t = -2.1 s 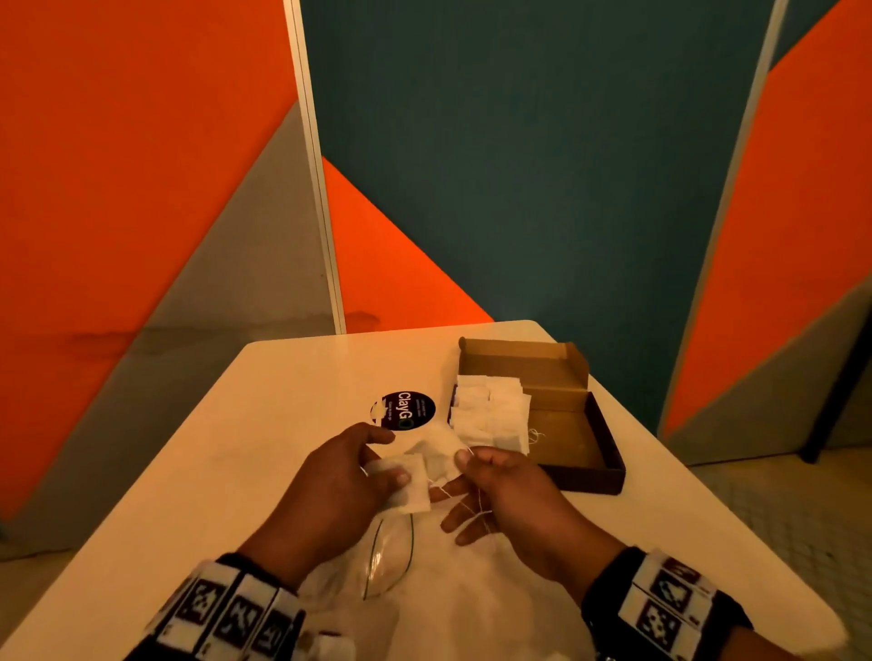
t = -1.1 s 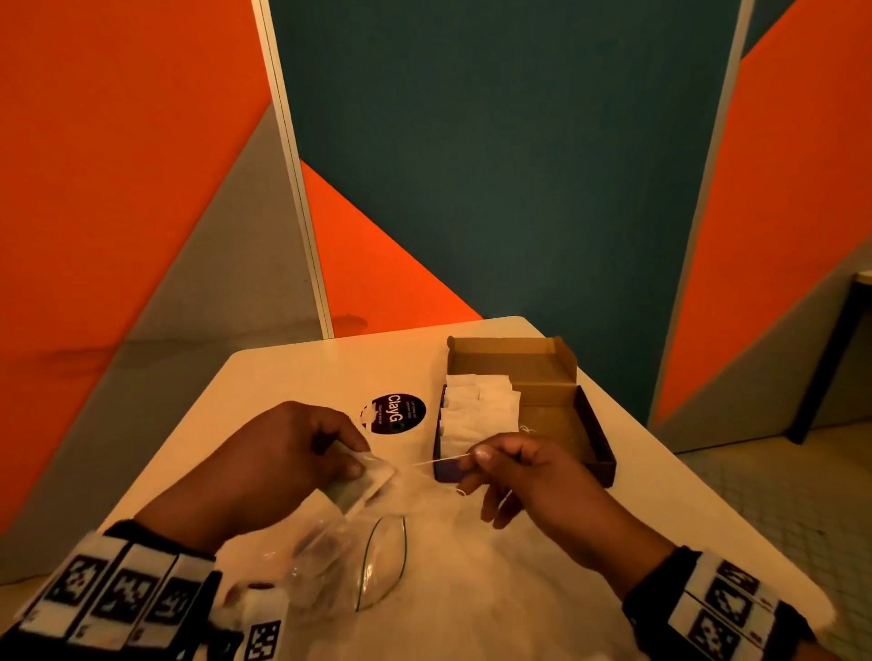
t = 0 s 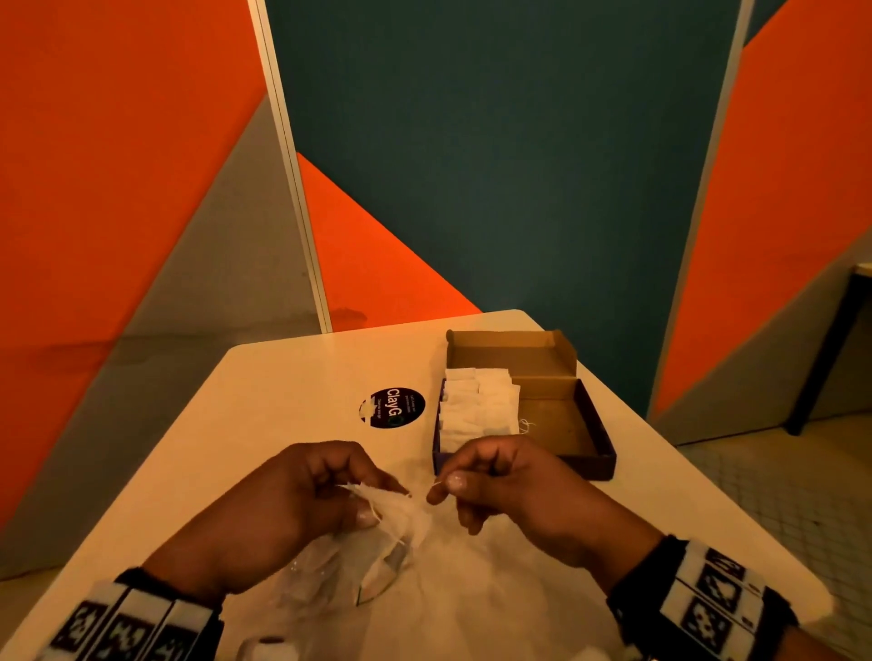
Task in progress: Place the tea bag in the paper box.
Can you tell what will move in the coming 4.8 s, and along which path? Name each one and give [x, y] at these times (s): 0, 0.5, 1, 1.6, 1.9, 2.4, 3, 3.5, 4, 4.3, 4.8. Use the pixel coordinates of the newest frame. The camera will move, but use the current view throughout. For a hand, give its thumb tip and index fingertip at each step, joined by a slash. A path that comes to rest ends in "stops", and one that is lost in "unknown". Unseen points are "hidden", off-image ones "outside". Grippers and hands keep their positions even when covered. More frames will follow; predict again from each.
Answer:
white tea bag: [386, 511] [413, 516] [414, 522] [410, 525] [364, 493] [367, 502] [376, 490] [296, 480] [326, 509] [380, 517] [412, 492]
white tea bag: [413, 523] [444, 511] [449, 507] [474, 497] [481, 537] [464, 522] [446, 503] [486, 479] [425, 503] [430, 514] [433, 452]
left hand: [376, 520]/[378, 513] [414, 499]/[405, 493] [426, 500]/[412, 491] [407, 499]/[402, 498] [361, 467]/[369, 476] [369, 475]/[377, 482] [379, 473]/[385, 472] [310, 453]/[306, 467] [349, 490]/[352, 492] [374, 510]/[368, 497] [405, 483]/[406, 448]
right hand: [443, 476]/[432, 487] [427, 487]/[417, 488] [429, 495]/[416, 427] [483, 454]/[447, 469] [471, 483]/[446, 508] [471, 497]/[436, 512] [415, 478]/[410, 481] [468, 466]/[459, 466] [405, 476]/[392, 480] [409, 481]/[391, 492] [440, 452]/[408, 426]

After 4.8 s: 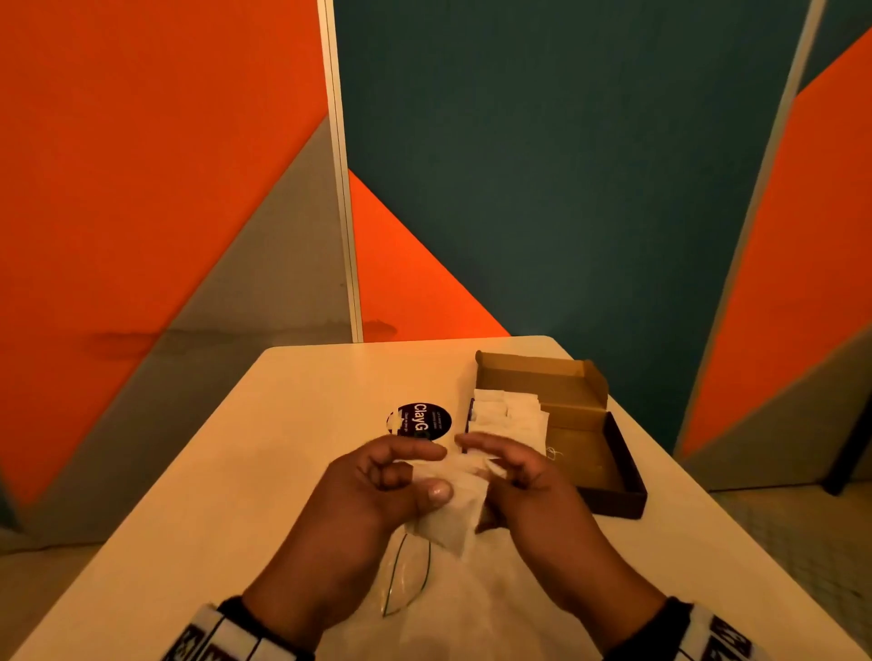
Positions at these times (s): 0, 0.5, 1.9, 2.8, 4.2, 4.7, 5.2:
white tea bag: [450, 507] [458, 500] [541, 441] [526, 459] [513, 466] hidden hidden
white tea bag: [471, 470] [464, 469] [546, 431] [526, 448] [513, 455] hidden hidden
white tea bag: hidden hidden hidden hidden hidden [441, 505] [423, 487]
clear plastic zip bag: [402, 575] [402, 575] [367, 569] [365, 562] [325, 573] [343, 557] [374, 551]
left hand: [447, 497]/[448, 463] [453, 481]/[459, 469] [367, 604]/[362, 511] [334, 639]/[351, 542] [313, 637]/[333, 550] [311, 585]/[332, 543] [439, 472]/[420, 476]
right hand: [477, 471]/[450, 442] [481, 452]/[449, 448] [556, 436]/[560, 440] [538, 442]/[542, 432] [377, 559]/[355, 532] [463, 483]/[458, 482] [462, 476]/[452, 474]

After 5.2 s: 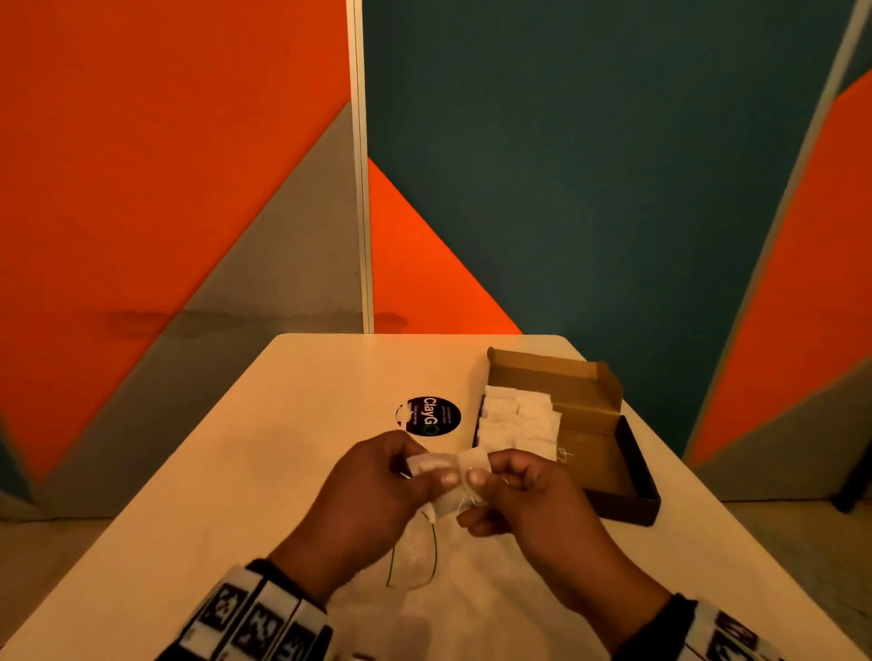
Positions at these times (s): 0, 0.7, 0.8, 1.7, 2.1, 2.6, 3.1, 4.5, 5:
white tea bag: [436, 481] [428, 471] [441, 480] [396, 491] [447, 492] [377, 471] [412, 493] [445, 512] [459, 521]
white tea bag: [469, 474] [473, 464] [467, 468] [429, 480] [459, 488] hidden hidden [468, 484] [470, 478]
left hand: [453, 467]/[434, 470] [432, 462]/[450, 437] [453, 473]/[468, 441] [403, 475]/[411, 465] [434, 482]/[470, 456] [366, 454]/[399, 421] [412, 477]/[424, 469] [452, 496]/[447, 473] [462, 496]/[462, 473]
right hand: [475, 473]/[465, 469] [489, 470]/[482, 451] [481, 470]/[475, 459] [555, 446]/[542, 442] [439, 505]/[435, 497] [530, 484]/[522, 498] [445, 509]/[440, 469] [504, 480]/[510, 472] [488, 489]/[462, 489]

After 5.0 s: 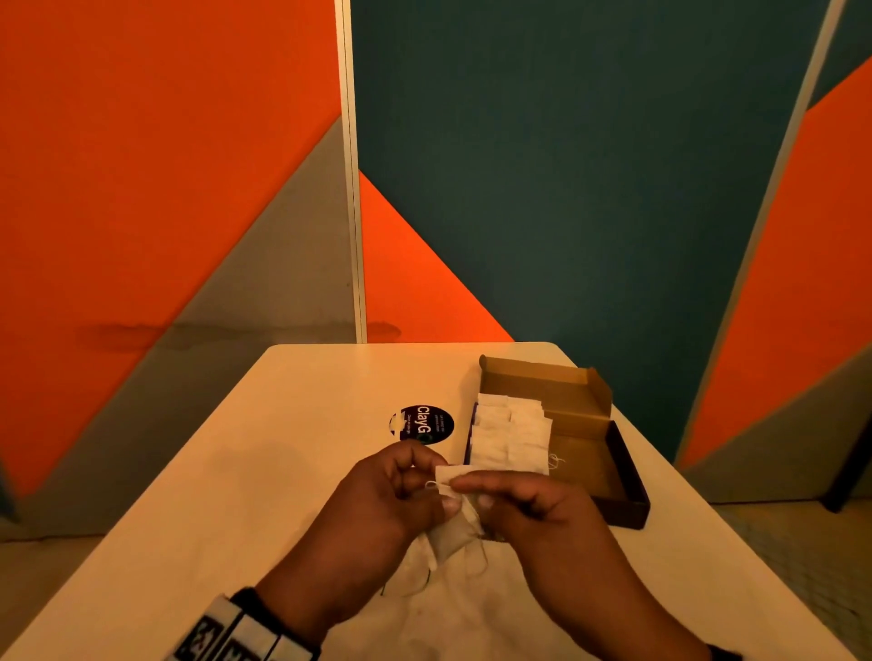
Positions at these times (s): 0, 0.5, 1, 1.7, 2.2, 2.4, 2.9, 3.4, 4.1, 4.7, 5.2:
white tea bag: [451, 529] [434, 530] [442, 505] [405, 502] [389, 506] [367, 537] [443, 508] [449, 502] [457, 500] [524, 460] [532, 466]
white tea bag: [461, 485] [475, 508] [486, 521] [497, 505] [488, 524] [491, 512] [473, 513] [485, 478] [473, 487] [529, 448] [534, 457]
left hand: [454, 504]/[453, 481] [454, 515]/[462, 460] [463, 509]/[464, 479] [415, 478]/[426, 482] [384, 482]/[407, 482] [363, 518]/[385, 523] [425, 500]/[427, 491] [446, 499]/[447, 482] [450, 492]/[437, 459] [413, 516]/[390, 492] [423, 567]/[383, 534]
right hand: [479, 496]/[452, 496] [465, 493]/[445, 491] [460, 510]/[452, 519] [467, 516]/[460, 500] [475, 506]/[466, 525] [479, 496]/[470, 511] [452, 490]/[436, 503] [472, 489]/[462, 445] [474, 508]/[459, 455] [522, 450]/[525, 438] [530, 482]/[532, 462]

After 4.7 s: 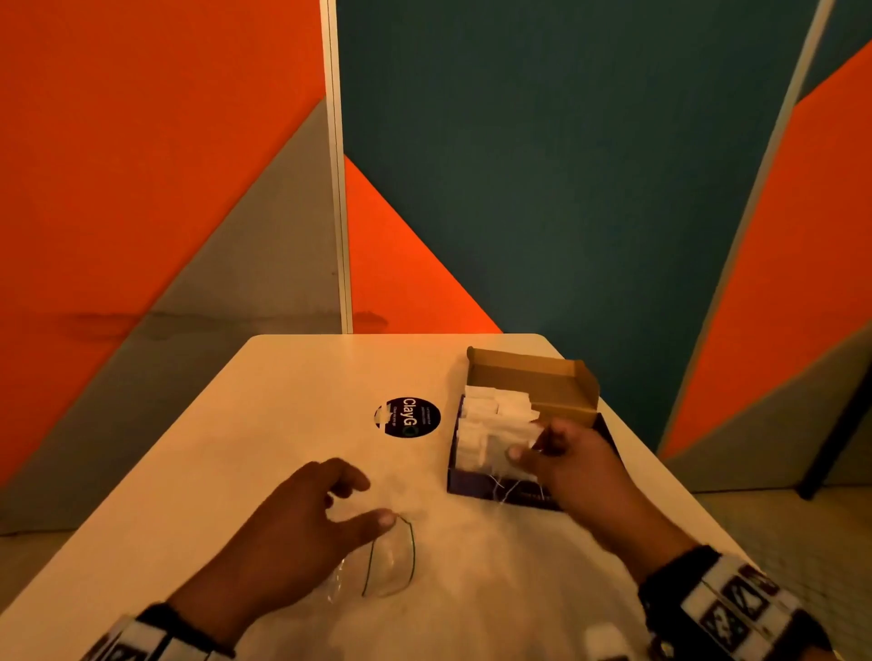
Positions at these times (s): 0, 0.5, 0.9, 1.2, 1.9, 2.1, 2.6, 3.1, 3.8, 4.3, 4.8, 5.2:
white tea bag: hidden hidden hidden hidden hidden hidden hidden hidden [367, 584] [433, 525] [415, 540] [400, 540]
clear plastic zip bag: [368, 566] [368, 566] [368, 566] [368, 566] [368, 566] [367, 569] [354, 583] [335, 604] [327, 585] [326, 566] [372, 591] [372, 591]
left hand: [397, 514]/[372, 488] [406, 565]/[365, 531] [406, 572]/[367, 537] [408, 578]/[368, 540] [392, 582]/[365, 561] [375, 566]/[362, 565] [376, 556]/[355, 567] [329, 547]/[332, 540] [257, 593]/[292, 544] [239, 581]/[275, 536] [419, 518]/[423, 510] [406, 525]/[411, 519]
right hand: [509, 444]/[513, 431] [516, 475]/[519, 455] [519, 478]/[519, 441] [516, 474]/[515, 463] [516, 477]/[519, 458] [522, 457]/[532, 443] [389, 569]/[358, 573] [335, 591]/[335, 591] [373, 584]/[367, 569] [449, 536]/[436, 525] [434, 549]/[413, 546] [450, 531]/[437, 539]

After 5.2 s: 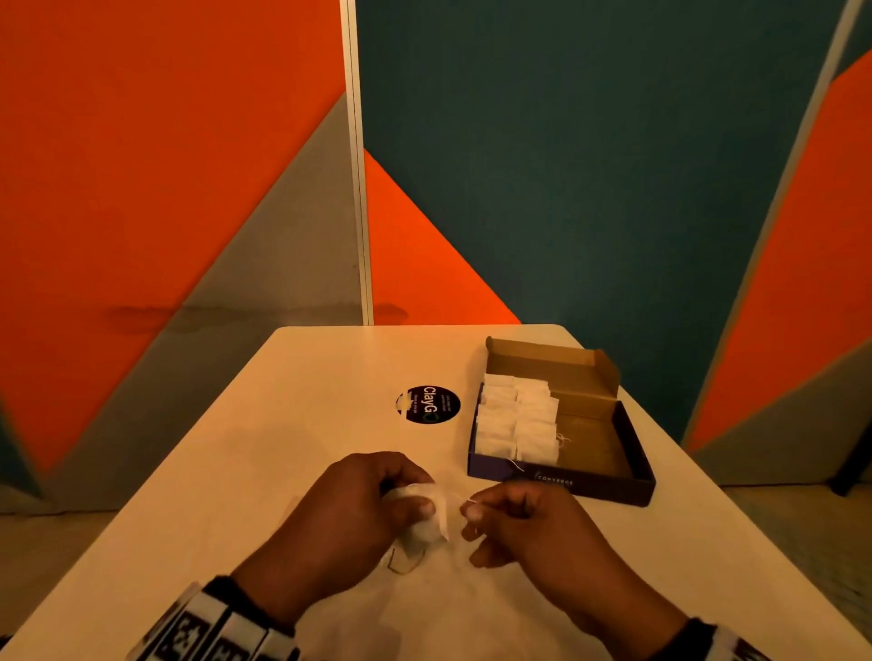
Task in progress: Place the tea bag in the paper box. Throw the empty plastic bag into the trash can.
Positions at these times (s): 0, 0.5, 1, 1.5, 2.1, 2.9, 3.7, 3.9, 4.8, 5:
white tea bag: [424, 512] [386, 515] [417, 530] [431, 563] [434, 503] [523, 436] [532, 445] [533, 447] [543, 446] [543, 446]
clear plastic zip bag: [402, 556] [402, 556] [402, 556] [402, 556] [402, 556] [402, 556] [366, 533] [364, 531] [418, 427] [423, 436]
left hand: [429, 499]/[434, 494] [394, 488]/[403, 495] [419, 504]/[436, 501] [425, 548]/[432, 547] [431, 491]/[433, 482] [345, 458]/[350, 456] [346, 566]/[343, 530] [363, 585]/[352, 523] [369, 460]/[394, 461] [356, 413]/[398, 419]
right hand: [471, 506]/[459, 513] [520, 494]/[506, 499] [456, 520]/[445, 526] [468, 527]/[457, 533] [461, 537]/[454, 504] [532, 432]/[534, 425] [538, 457]/[541, 453] [545, 453]/[541, 452] [448, 480]/[448, 441] [463, 464]/[452, 458]

